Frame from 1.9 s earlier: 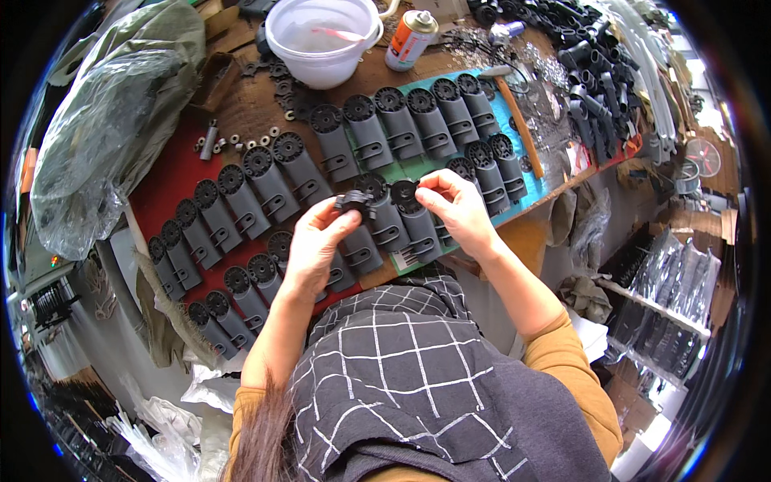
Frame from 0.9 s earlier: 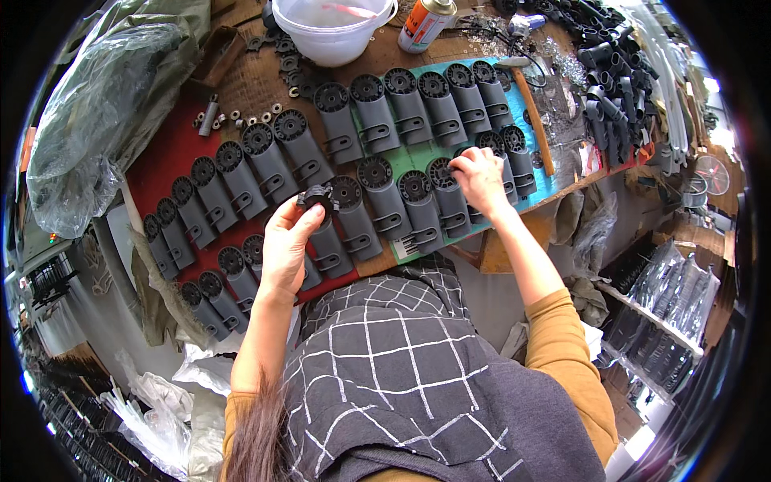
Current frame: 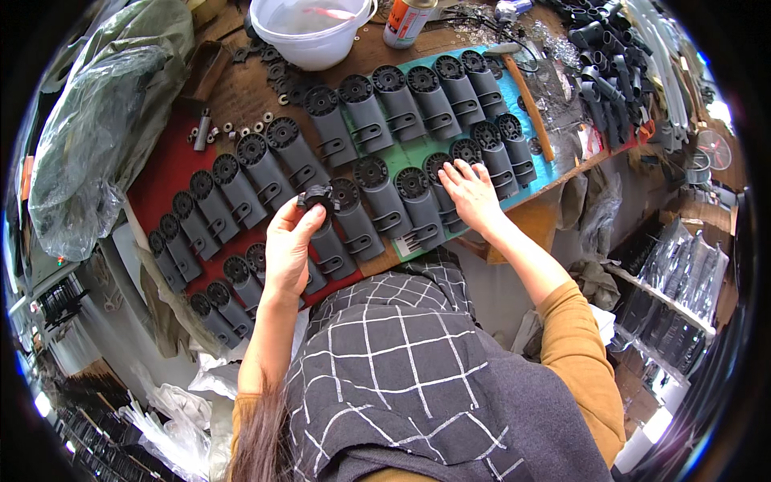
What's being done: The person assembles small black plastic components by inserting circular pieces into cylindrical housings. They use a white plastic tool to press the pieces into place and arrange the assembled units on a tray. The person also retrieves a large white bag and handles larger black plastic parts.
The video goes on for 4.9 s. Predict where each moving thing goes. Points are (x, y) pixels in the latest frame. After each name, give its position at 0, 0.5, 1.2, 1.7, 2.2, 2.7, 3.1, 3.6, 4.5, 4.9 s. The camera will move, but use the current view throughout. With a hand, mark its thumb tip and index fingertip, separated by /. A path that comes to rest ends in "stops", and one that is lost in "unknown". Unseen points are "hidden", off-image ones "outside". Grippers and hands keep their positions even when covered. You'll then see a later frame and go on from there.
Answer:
stack of black plastic discs: (314, 196) (360, 197) (342, 198) (350, 194) (354, 191) (336, 192) (340, 189) (392, 175) hidden hidden
black plastic disc: hidden (394, 190) (466, 153) stops
black plastic disc: hidden hidden hidden hidden (436, 166) (484, 136) stops
left hand: (321, 209)/(318, 194) (364, 209)/(365, 198) (343, 207)/(342, 196) (352, 204)/(351, 191) (360, 201)/(359, 190) (338, 201)/(338, 194) (340, 196)/(341, 190) (396, 186)/(393, 168) (330, 185)/(327, 172) (350, 179)/(344, 164)
right hand: (462, 188)/(444, 172) (410, 198)/(411, 192) (481, 164)/(468, 145) (478, 170)/(466, 155) (453, 171)/(454, 164) (496, 142)/(493, 138) (499, 155)/(487, 141) (411, 190)/(410, 184) (526, 147)/(530, 142) (526, 139)/(528, 131)

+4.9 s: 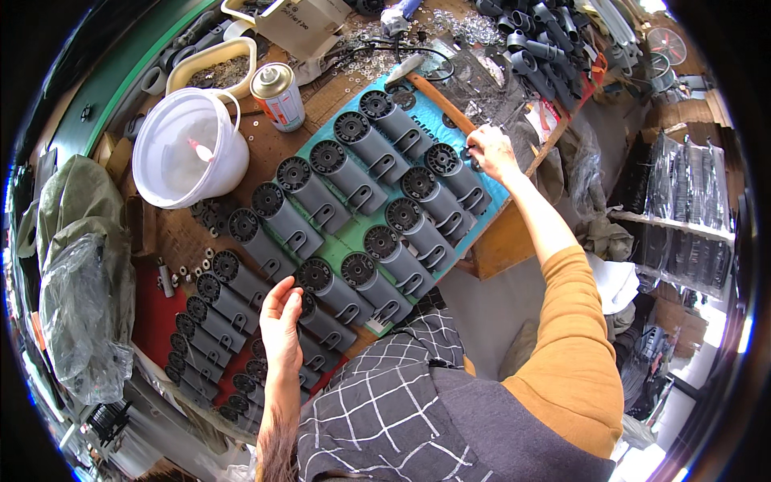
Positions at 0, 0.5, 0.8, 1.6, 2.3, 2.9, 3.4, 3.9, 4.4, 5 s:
black plastic disc: (469, 153) (441, 158) (440, 158) hidden hidden (472, 224) hidden hidden hidden hidden
small white rag: hidden hidden hidden hidden (401, 252) (484, 298) (486, 255) (482, 281) (512, 245) (200, 173)
wooden stool with orange seat: (500, 245) (500, 245) (500, 245) (500, 245) (500, 245) (500, 245) (500, 245) (500, 245) (500, 245) (519, 264)
left hand: (296, 294)/(288, 277) (292, 293)/(284, 277) (289, 296)/(282, 280) (283, 288)/(277, 277) (400, 261)/(405, 252) (489, 328)/(491, 311) (489, 259)/(496, 243) (473, 261)/(485, 259) (507, 263)/(506, 252) (217, 176)/(206, 168)
right hand: (469, 153)/(468, 144) (455, 161)/(443, 153) (463, 176)/(444, 159) (316, 72)/(323, 62) (418, 289)/(392, 277) (463, 302)/(447, 301) (491, 248)/(481, 240) (488, 263)/(479, 254) (521, 259)/(503, 259) (516, 298)/(513, 304)

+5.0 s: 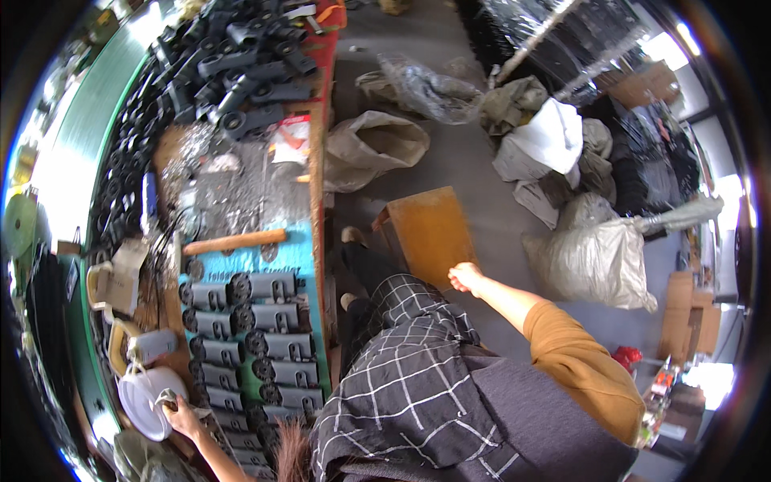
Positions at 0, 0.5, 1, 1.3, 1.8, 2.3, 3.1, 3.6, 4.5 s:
wooden stool with orange seat: (431, 235) (467, 258) hidden hidden hidden hidden (478, 310) (478, 310) hidden
white printed SINOPEC sack: (542, 141) (542, 141) (542, 141) (542, 141) (542, 141) (540, 145) (544, 96) (479, 11) (186, 101)
left hand: (175, 396)/(168, 396) (151, 372)/(145, 367) (273, 205)/(276, 205) (502, 131)/(495, 138) (540, 111)/(536, 116) (557, 158)/(540, 168) (542, 134)/(522, 137) (486, 143)/(435, 146) (254, 232)/(238, 259)
right hand: (448, 271)/(449, 278) (462, 294)/(466, 298) (486, 259)/(488, 264) (514, 282)/(512, 287) (567, 172)/(567, 178) (563, 151)/(566, 157) (599, 79)/(597, 77) unknown

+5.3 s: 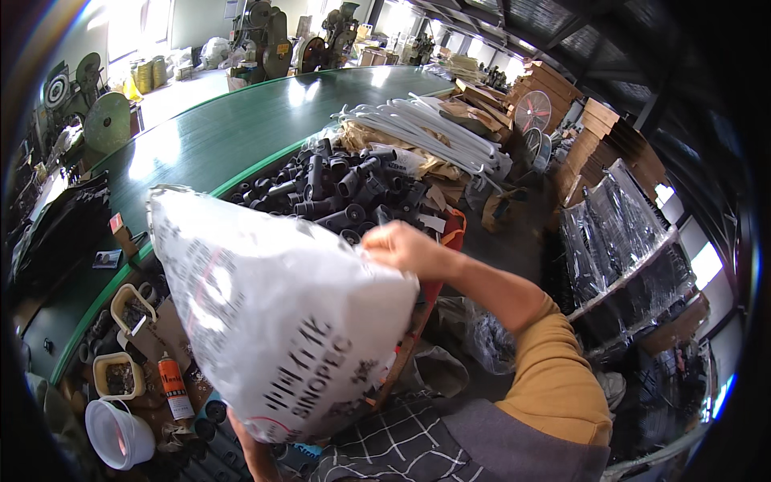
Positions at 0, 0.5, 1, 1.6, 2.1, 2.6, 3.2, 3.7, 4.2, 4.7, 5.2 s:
white printed SINOPEC sack: (283, 313) (280, 306) (283, 308) (289, 326) (274, 306) (275, 317) (259, 327) (241, 294) (224, 273) (325, 239) (565, 316)
left hand: (251, 400)/(250, 388) (230, 374)/(252, 374) (244, 362)/(263, 361) (198, 393)/(227, 399) (165, 340)/(193, 345) (153, 325)/(170, 333) (149, 324)/(161, 328) (140, 322)/(149, 324) (102, 327)/(108, 324) (143, 267)/(146, 261) (546, 313)/(547, 309)
right hand: (366, 266)/(362, 266) (341, 277)/(353, 298) (331, 308)/(336, 315) (372, 264)/(384, 281) (338, 223)/(341, 236) (302, 221)/(300, 251) (312, 269)/(306, 283) (285, 207)/(276, 208) (345, 177)/(328, 175) (535, 230)/(526, 238) (637, 368)/(634, 362)

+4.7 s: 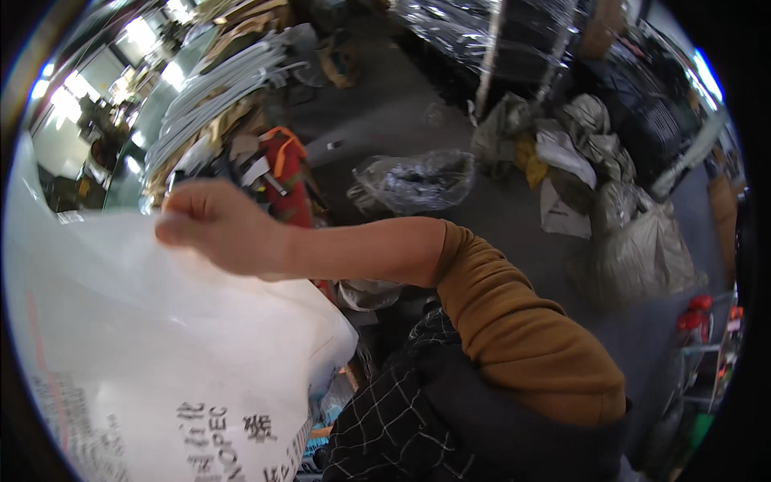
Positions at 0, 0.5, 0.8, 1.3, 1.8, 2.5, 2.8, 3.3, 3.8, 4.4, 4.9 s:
white printed SINOPEC sack: (169, 355) (440, 123) (547, 116) (550, 161) (550, 161) (550, 161) (550, 161) (550, 161) (550, 161) (543, 154) (537, 150)
left hand: (164, 465)/(162, 460) (352, 205)/(350, 197) (506, 123)/(489, 100) (416, 344)/(438, 353) (489, 379)/(475, 388) (386, 407)/(381, 390) (360, 433)/(371, 418) (388, 376)/(388, 363) (459, 256)/(459, 250) (529, 183)/(521, 175) (541, 143)/(543, 141)
right hand: (163, 238)/(175, 248) (597, 102)/(587, 97) (616, 121)/(618, 125) (537, 236)/(539, 236) (529, 243)/(531, 244) (480, 327)/(486, 325) (342, 317)/(342, 311) (476, 272)/(481, 276) (548, 286)/(550, 291) (562, 167)/(560, 155) (566, 149)/(566, 152)

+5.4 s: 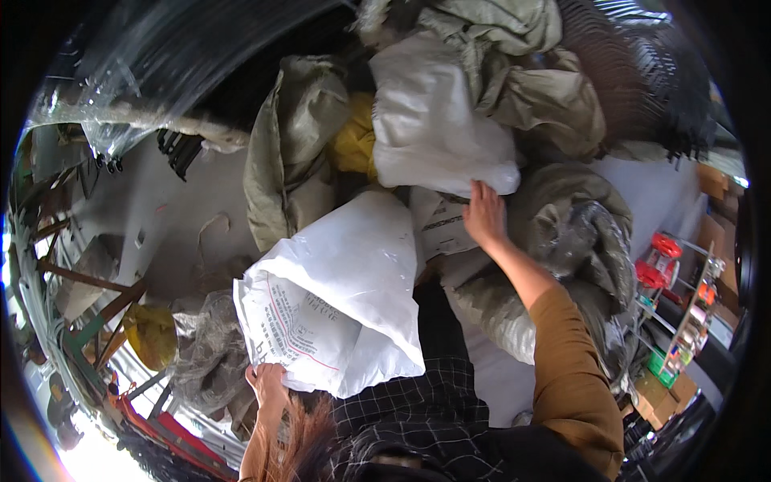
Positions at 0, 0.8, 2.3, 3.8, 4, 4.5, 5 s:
white printed SINOPEC sack: (335, 299) (318, 288) (318, 288) (318, 288) (318, 288) (318, 288) hidden
plain white woven sack: (436, 120) (526, 94) outside (294, 409) (277, 392) (260, 396) (251, 367)
left hand: (281, 375)/(282, 372) (408, 304)/(372, 240) outside (286, 449)/(276, 440) (315, 459)/(312, 444) (288, 437)/(279, 432) outside/(319, 472)
right hand: (465, 207)/(472, 180) (708, 147)/(693, 141) outside (308, 429)/(301, 412) (254, 403)/(239, 382) (250, 425)/(239, 407) (291, 415)/(276, 400)

